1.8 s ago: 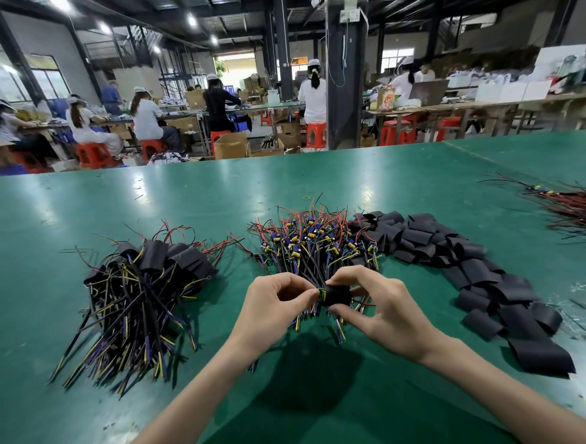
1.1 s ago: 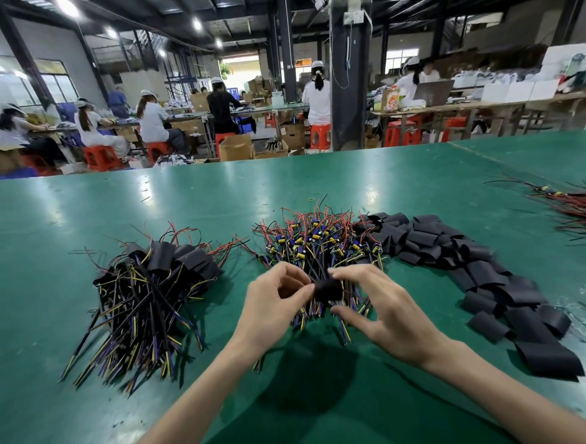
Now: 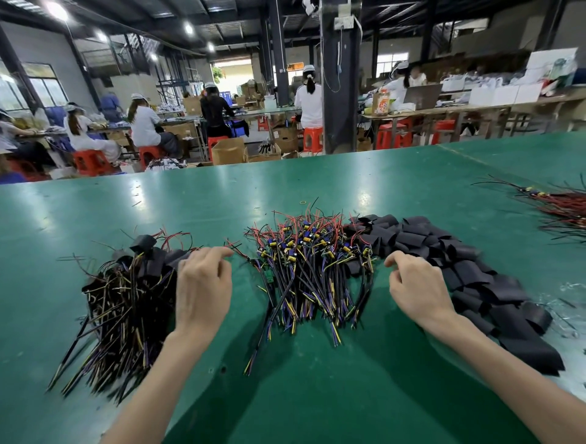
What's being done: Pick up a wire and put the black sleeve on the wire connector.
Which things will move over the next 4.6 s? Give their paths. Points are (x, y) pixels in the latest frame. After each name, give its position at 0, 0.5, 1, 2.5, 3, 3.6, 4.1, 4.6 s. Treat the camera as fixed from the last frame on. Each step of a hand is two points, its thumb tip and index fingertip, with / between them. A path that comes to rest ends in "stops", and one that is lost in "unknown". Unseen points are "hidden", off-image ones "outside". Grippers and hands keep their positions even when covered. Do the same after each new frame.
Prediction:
wire with connector: hidden (286, 296) (269, 313) (252, 264) (256, 261) (264, 267) (311, 294) (310, 293)
black sleeve: hidden hidden hidden (384, 290) (362, 271) (357, 270) (329, 295) (329, 294)
left hand: (220, 260)/(229, 254) (285, 293)/(279, 304) (259, 316)/(254, 321) (267, 260)/(266, 264) (249, 247)/(236, 282) (259, 250)/(240, 284) (312, 284)/(309, 294) (308, 280)/(304, 296)
right hand: (396, 269)/(388, 263) (427, 277)/(426, 254) (420, 278)/(422, 265) (370, 298)/(371, 283) (355, 285)/(356, 260) (352, 283)/(348, 259) (330, 308)/(322, 279) (332, 307)/(320, 278)

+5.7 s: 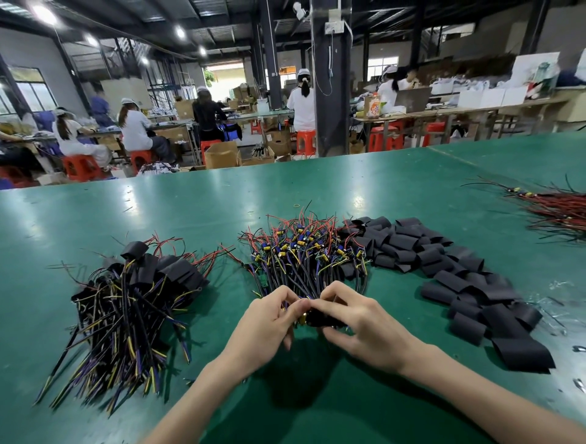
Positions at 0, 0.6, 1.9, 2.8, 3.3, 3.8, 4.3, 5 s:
wire with connector: (303, 318) (302, 309) (304, 303) (304, 302) (306, 304) (307, 306) (310, 305) (310, 297)
black sleeve: (323, 317) (325, 309) (323, 307) (326, 313) (329, 316) (325, 317) (331, 306) (326, 299)
left hand: (308, 299)/(301, 312) (303, 311)/(307, 304) (301, 308)/(299, 286) (306, 310)/(302, 289) (310, 310)/(306, 293) (309, 311)/(312, 293) (311, 304)/(308, 286) (309, 300)/(308, 297)
right hand: (321, 324)/(302, 300) (324, 317)/(310, 293) (324, 317)/(310, 296) (319, 319)/(303, 291) (317, 322)/(302, 292) (320, 323)/(303, 298) (323, 314)/(316, 297) (320, 311)/(326, 297)

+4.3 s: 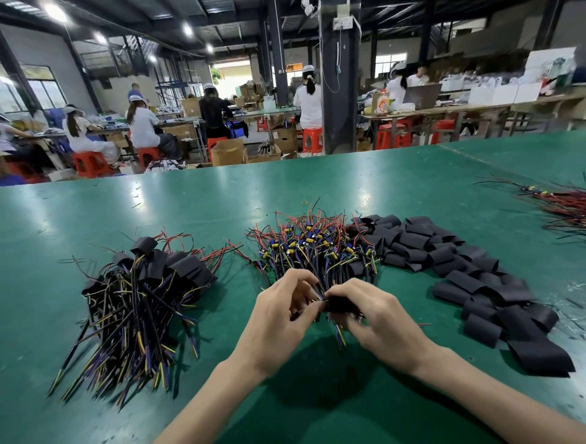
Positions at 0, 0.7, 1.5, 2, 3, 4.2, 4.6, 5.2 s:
wire with connector: (320, 303) (320, 294) (317, 291) (316, 290) (316, 290) (314, 300) (226, 248) hidden
black sleeve: (341, 304) (337, 297) (337, 298) (336, 298) (336, 295) (327, 304) (245, 235) hidden
left hand: (321, 301)/(318, 284) (319, 298)/(317, 295) (318, 298)/(312, 288) (317, 296)/(307, 285) (317, 293)/(306, 286) (327, 316)/(329, 292) (240, 245)/(232, 243) (190, 272)/(174, 259)
right hand: (333, 312)/(326, 295) (331, 310)/(337, 295) (331, 315)/(332, 293) (330, 315)/(331, 294) (327, 309)/(321, 287) (332, 299)/(331, 289) (344, 283)/(347, 255) (386, 279)/(391, 258)

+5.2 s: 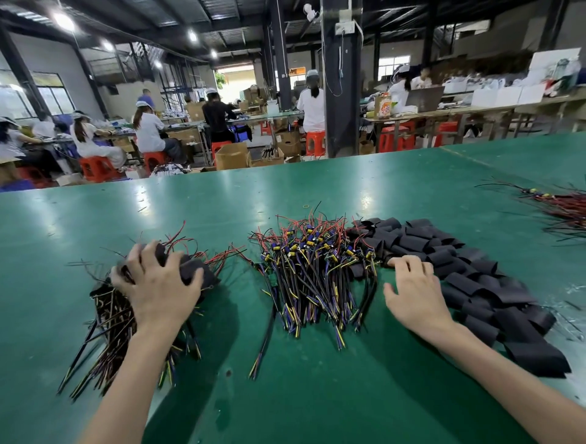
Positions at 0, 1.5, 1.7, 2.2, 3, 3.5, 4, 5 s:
wire with connector: (275, 304) (268, 290) (262, 287) (281, 273) (262, 277) (257, 274) (261, 279) (311, 313)
black sleeve: hidden (391, 273) (391, 273) (385, 277) (376, 277) (362, 281) (360, 277) (333, 310)
left hand: (194, 274)/(179, 262) (257, 267)/(256, 269) (257, 254)/(258, 240) (274, 288)/(274, 268) (260, 272)/(262, 292) (249, 269)/(258, 290) (256, 273)/(261, 291) (307, 299)/(297, 328)
right hand: (385, 281)/(391, 261) (397, 284)/(394, 261) (394, 283)/(395, 261) (378, 279)/(376, 268) (364, 287)/(365, 254) (354, 296)/(353, 264) (352, 293)/(358, 260) (332, 320)/(329, 297)

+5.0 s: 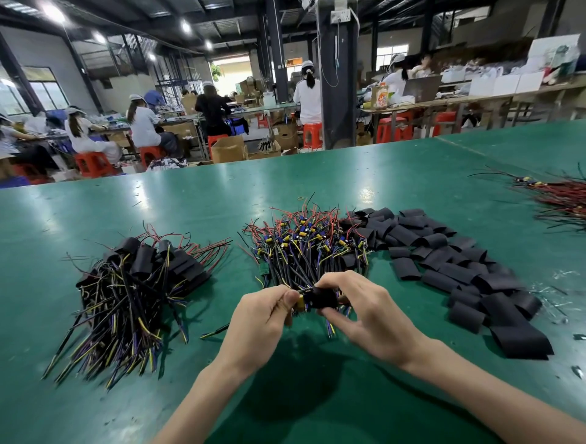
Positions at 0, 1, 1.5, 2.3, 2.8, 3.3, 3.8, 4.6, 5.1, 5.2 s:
wire with connector: (299, 300) (294, 307) (298, 302) (296, 301) (158, 240) (122, 263) (123, 271) stops
black sleeve: (321, 298) (310, 308) (313, 301) (310, 302) (173, 224) (130, 248) stops
wire with connector: (264, 288) (264, 288) (264, 288) (264, 288) (264, 288) (264, 288) (266, 287) (249, 283) (233, 265) (231, 257)
black sleeve: hidden hidden hidden hidden hidden hidden hidden (386, 276) (369, 266) (360, 268)
left hand: (296, 288)/(287, 316) (302, 294)/(295, 324) (296, 296)/(295, 303) (298, 294)/(297, 299) (157, 240)/(159, 235) (146, 281)/(124, 264) (266, 297)/(261, 281) (240, 287)/(243, 281) (238, 270)/(232, 258) (237, 265)/(230, 248)
right hand: (321, 307)/(318, 286) (313, 318)/(322, 316) (317, 310)/(327, 310) (315, 311)/(325, 309) (340, 285)/(346, 267) (394, 270)/(397, 263) (400, 279)/(394, 252) (397, 288)/(387, 256) (383, 286)/(365, 245) (368, 285)/(354, 248)

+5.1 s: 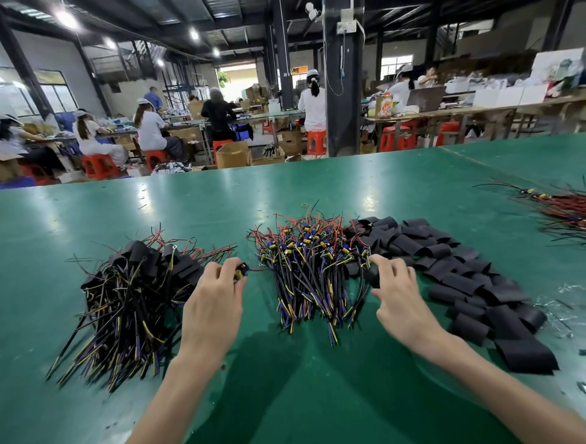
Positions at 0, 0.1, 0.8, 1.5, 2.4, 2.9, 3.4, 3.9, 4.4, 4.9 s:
wire with connector: (239, 271) (237, 264) (248, 262) (253, 264) (266, 274) (291, 290) (299, 294) (306, 305) stops
black sleeve: (373, 276) (364, 277) (350, 291) (348, 289) (349, 279) (339, 291) (331, 296) (332, 304) (332, 310) (330, 312)
left hand: (243, 276)/(237, 264) (242, 271)/(236, 254) (254, 267)/(255, 249) (259, 270)/(259, 251) (274, 280)/(278, 260) (296, 297)/(301, 270) (301, 300)/(303, 285) (306, 304)/(310, 290) (308, 310)/(311, 292) (300, 309)/(305, 295)
right hand: (387, 295)/(369, 254) (372, 294)/(359, 257) (344, 304)/(342, 265) (343, 302)/(345, 269) (346, 295)/(352, 260) (339, 304)/(330, 266) (336, 308)/(325, 269) (335, 315)/(321, 272) (332, 319)/(312, 279) (331, 321)/(312, 281)

